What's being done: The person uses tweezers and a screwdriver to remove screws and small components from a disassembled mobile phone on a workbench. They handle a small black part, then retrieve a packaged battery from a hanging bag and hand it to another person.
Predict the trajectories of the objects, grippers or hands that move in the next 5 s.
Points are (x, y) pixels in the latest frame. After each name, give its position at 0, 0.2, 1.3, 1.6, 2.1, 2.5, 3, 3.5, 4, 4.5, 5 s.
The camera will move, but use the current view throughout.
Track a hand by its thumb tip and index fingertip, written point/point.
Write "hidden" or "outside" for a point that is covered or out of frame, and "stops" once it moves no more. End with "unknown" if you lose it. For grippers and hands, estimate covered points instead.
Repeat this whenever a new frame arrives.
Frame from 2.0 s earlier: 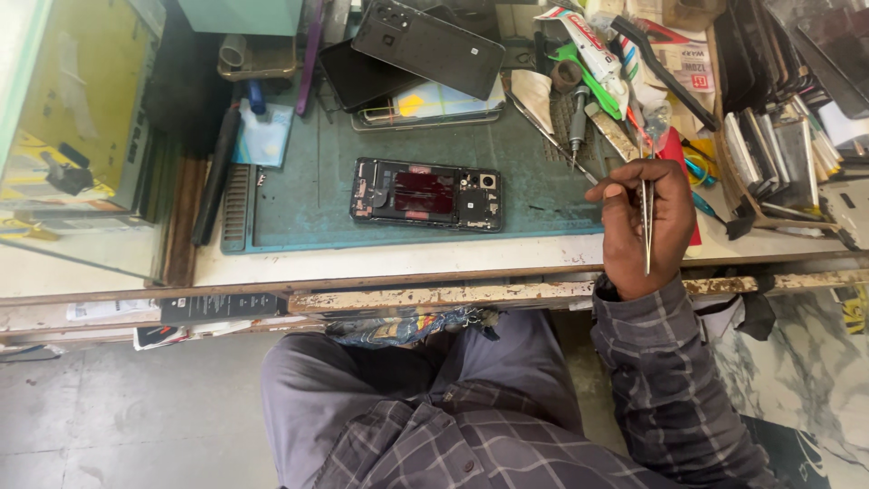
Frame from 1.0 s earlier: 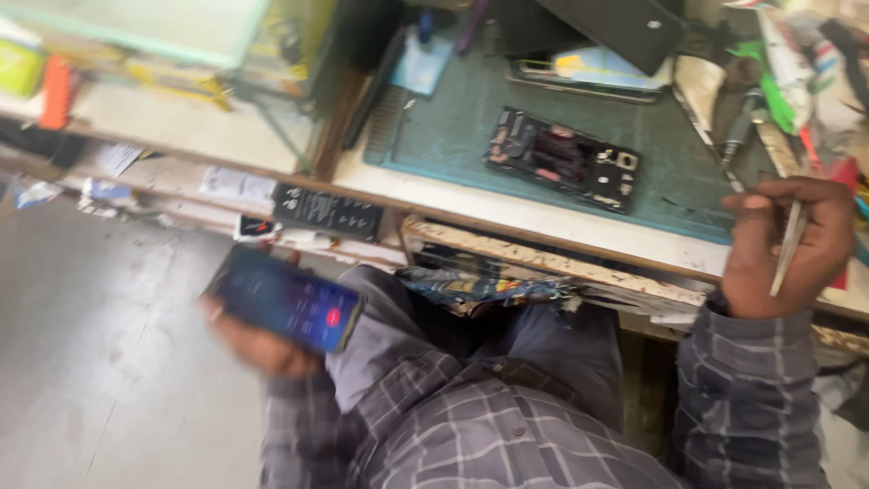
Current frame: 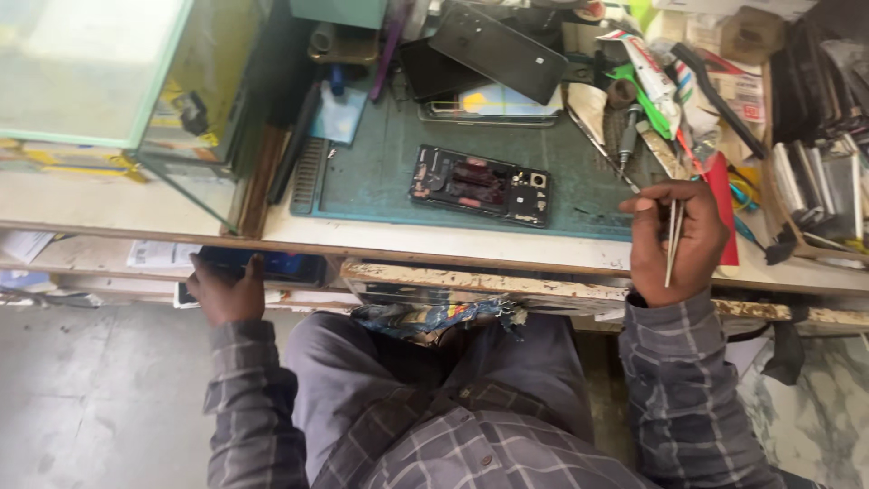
metal tweezers: (672, 239) (674, 240) (624, 222) (628, 220) (581, 224) (579, 198) (581, 191) (587, 191) (670, 209) (650, 220) (654, 228)
smartphone with intact screen: (261, 266) (272, 225) (272, 225) (272, 225) (272, 225) (272, 225) (272, 225) (272, 225) (272, 225) hidden hidden
disassembled black phone: (481, 186) (481, 186) (468, 200) (475, 196) (500, 190) (525, 165) (544, 160) (543, 157) (511, 188) (485, 203) (474, 207)
small thin black part: (581, 211) (581, 211) (581, 211) hidden hidden hidden hidden hidden hidden hidden (602, 211)
left hand: (259, 258)/(186, 252) (256, 257)/(231, 257) (443, 182)/(439, 129) (454, 181)/(448, 130) (481, 196)/(476, 138) (507, 180)/(502, 109) (516, 173)/(513, 106) (515, 173)/(512, 106) (488, 215)/(485, 134) (467, 239)/(473, 146) (465, 240)/(467, 149)
right hand: (642, 198)/(653, 193) (644, 201)/(654, 196) (592, 227)/(607, 203) (595, 228)/(614, 204) (552, 229)/(570, 208) (552, 206)/(568, 180) (557, 196)/(572, 167) (560, 200)/(575, 172) (621, 208)/(657, 184) (612, 230)/(637, 203) (613, 220)/(644, 206)

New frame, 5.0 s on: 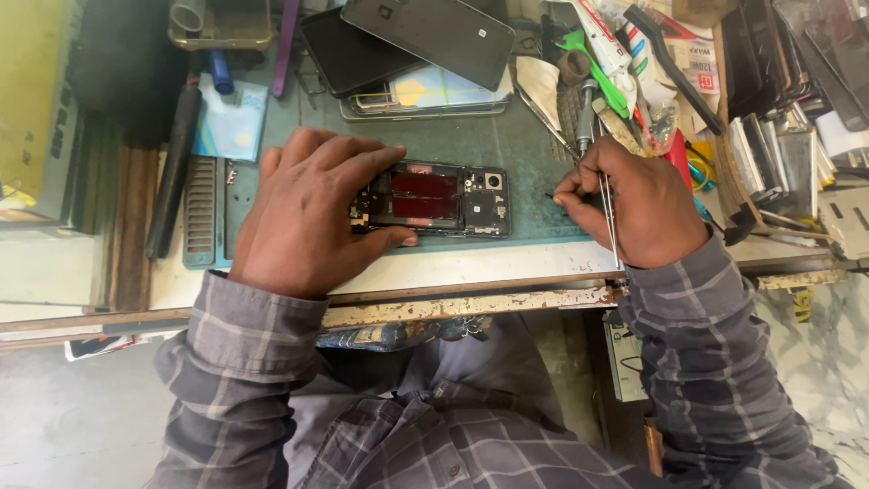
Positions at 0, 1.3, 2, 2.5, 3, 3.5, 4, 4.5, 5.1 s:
metal tweezers: (607, 204) (590, 220) (609, 224) (627, 230) (582, 222) (593, 225) (573, 220) (596, 235) (586, 233)
disassembled black phone: (425, 198) (414, 207) (408, 193) (412, 197) (419, 197) (420, 198) (420, 199) (409, 205) (410, 196)
small thin black part: (550, 196) (525, 199) stops
left hand: (410, 246)/(395, 148) (392, 258)/(372, 163) (386, 244)/(367, 153) (389, 249)/(367, 163) (392, 249)/(373, 165) (394, 256)/(374, 169) (393, 255)/(374, 169) (387, 258)/(370, 169) (388, 249)/(371, 160)
right hand: (566, 200)/(595, 183) (553, 225)/(577, 205) (560, 218)/(593, 193) (569, 211)/(607, 194) (547, 219)/(573, 203) (552, 220)/(582, 207) (550, 226)/(567, 205) (552, 229)/(580, 215) (551, 217)/(580, 210)

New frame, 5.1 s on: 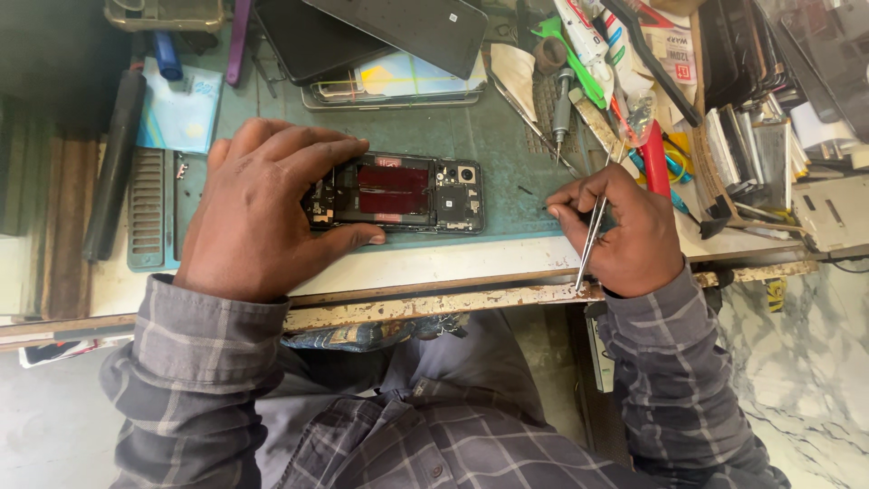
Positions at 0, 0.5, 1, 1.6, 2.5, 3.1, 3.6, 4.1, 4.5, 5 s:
metal tweezers: (595, 228) (618, 229) (674, 242) (575, 206) (545, 408) (691, 167) (687, 192) stops
disassembled black phone: (394, 192) (397, 194) (393, 203) (402, 195) (467, 153) stops
small thin black part: (525, 190) (525, 190) (525, 190) (516, 254) (503, 344) hidden hidden hidden (523, 316) (533, 312)
left hand: (375, 242)/(356, 143) (376, 244)/(355, 142) (374, 250)/(349, 147) (388, 224)/(358, 151) (493, 350)/(491, 335) (474, 318)/(481, 308) (487, 319)/(493, 311) (493, 304)/(503, 299) (497, 311)/(510, 313) (513, 307)/(522, 309)
right hand: (557, 208)/(590, 203) (564, 210)/(600, 202) (597, 185)/(589, 176) (550, 201)/(550, 193) (517, 358)/(520, 336) (713, 154)/(723, 150) (656, 152)/(662, 140) (658, 177)/(670, 167) (558, 317)/(550, 309) (557, 317)/(552, 308)

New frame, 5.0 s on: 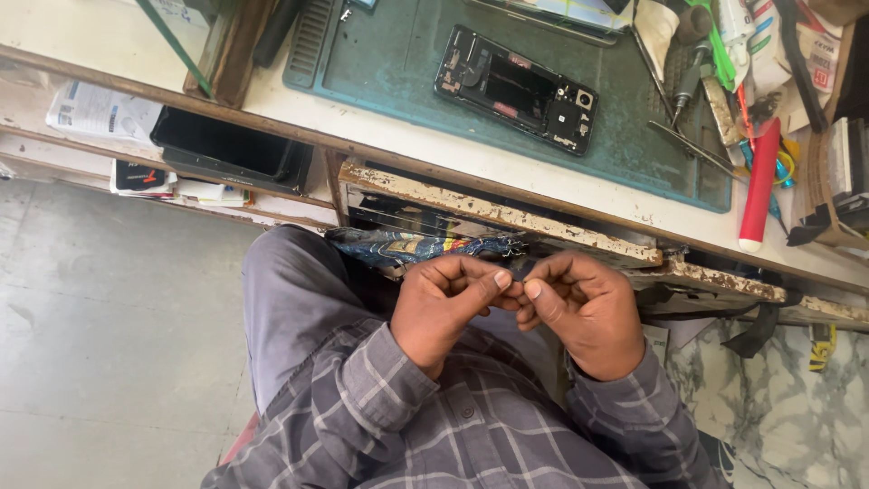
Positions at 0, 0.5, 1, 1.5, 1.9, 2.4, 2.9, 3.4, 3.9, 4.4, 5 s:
small thin black part: (517, 281) (523, 284) (527, 288) (537, 282) (537, 277) (535, 276) (541, 294) (532, 298) stops
left hand: (499, 276)/(505, 280) (505, 280)/(512, 279) (511, 282)/(516, 282) (517, 277)/(525, 280) (516, 273)/(523, 277) (515, 273)/(522, 276) (527, 294)/(533, 295) (523, 300)/(526, 299) (519, 297)/(521, 296) stops
right hand: (536, 288)/(530, 281) (537, 293)/(532, 283) (543, 294)/(535, 285) (553, 287)/(543, 282) (553, 282)/(543, 279) (553, 280)/(543, 275) (545, 300)/(554, 286) (534, 307)/(544, 293) (536, 303)/(544, 289) (536, 298)/(542, 286) (531, 300)/(538, 285)

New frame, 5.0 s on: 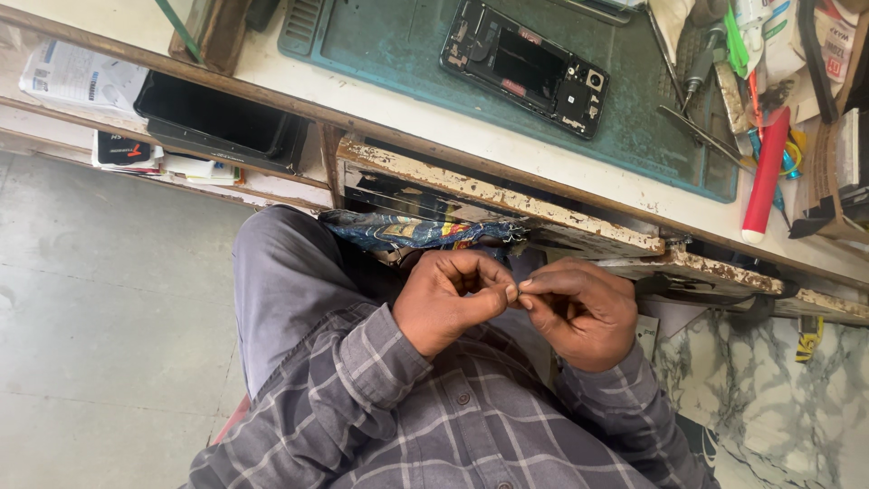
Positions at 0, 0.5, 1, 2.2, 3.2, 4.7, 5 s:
small thin black part: (517, 292) (523, 268) (517, 262) hidden hidden (512, 302) (503, 289)
left hand: (507, 294)/(511, 293) (503, 271)/(513, 268) (501, 268)/(509, 262) (486, 291)/(484, 280) (486, 293)/(485, 280) (501, 313)/(504, 302) (494, 300)/(498, 293)
right hand: (523, 299)/(530, 284) (540, 280)/(535, 270) (533, 272)/(526, 264) (495, 274)/(497, 268) (493, 277)/(495, 272) (525, 309)/(521, 298) (521, 292)/(511, 287)

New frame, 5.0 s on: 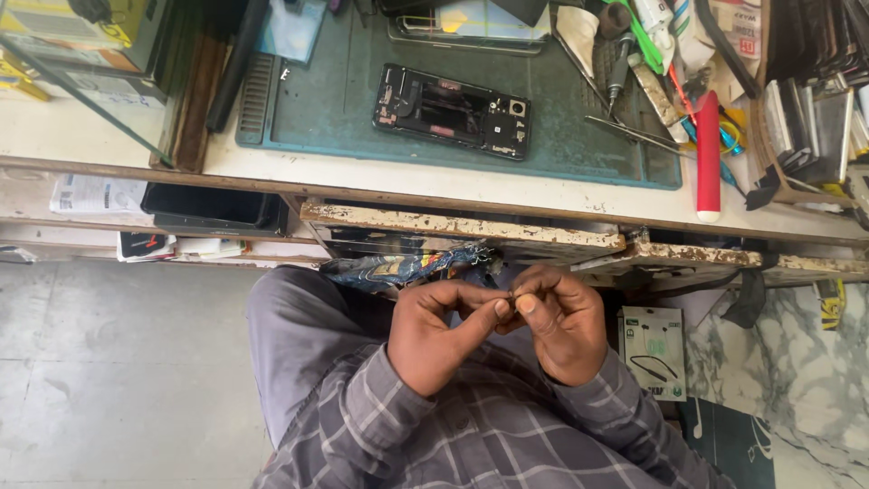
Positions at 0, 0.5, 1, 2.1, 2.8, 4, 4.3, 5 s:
small thin black part: (512, 297) (511, 296) (511, 297) (517, 301) (521, 308) (523, 308) (521, 307) (524, 321)
left hand: (501, 308)/(506, 301) (497, 305)/(507, 299) (498, 302)/(506, 300) (502, 303)/(509, 305) (505, 312)/(511, 311) (511, 311)/(515, 310) (509, 313)/(513, 313) (512, 325)/(514, 323)
right hand: (530, 301)/(522, 295) (528, 297)/(520, 292) (528, 298)/(516, 296) (531, 301)/(522, 298) (536, 307)/(526, 304) (531, 316)/(528, 308) (531, 315)/(526, 310) (539, 319)/(529, 314)

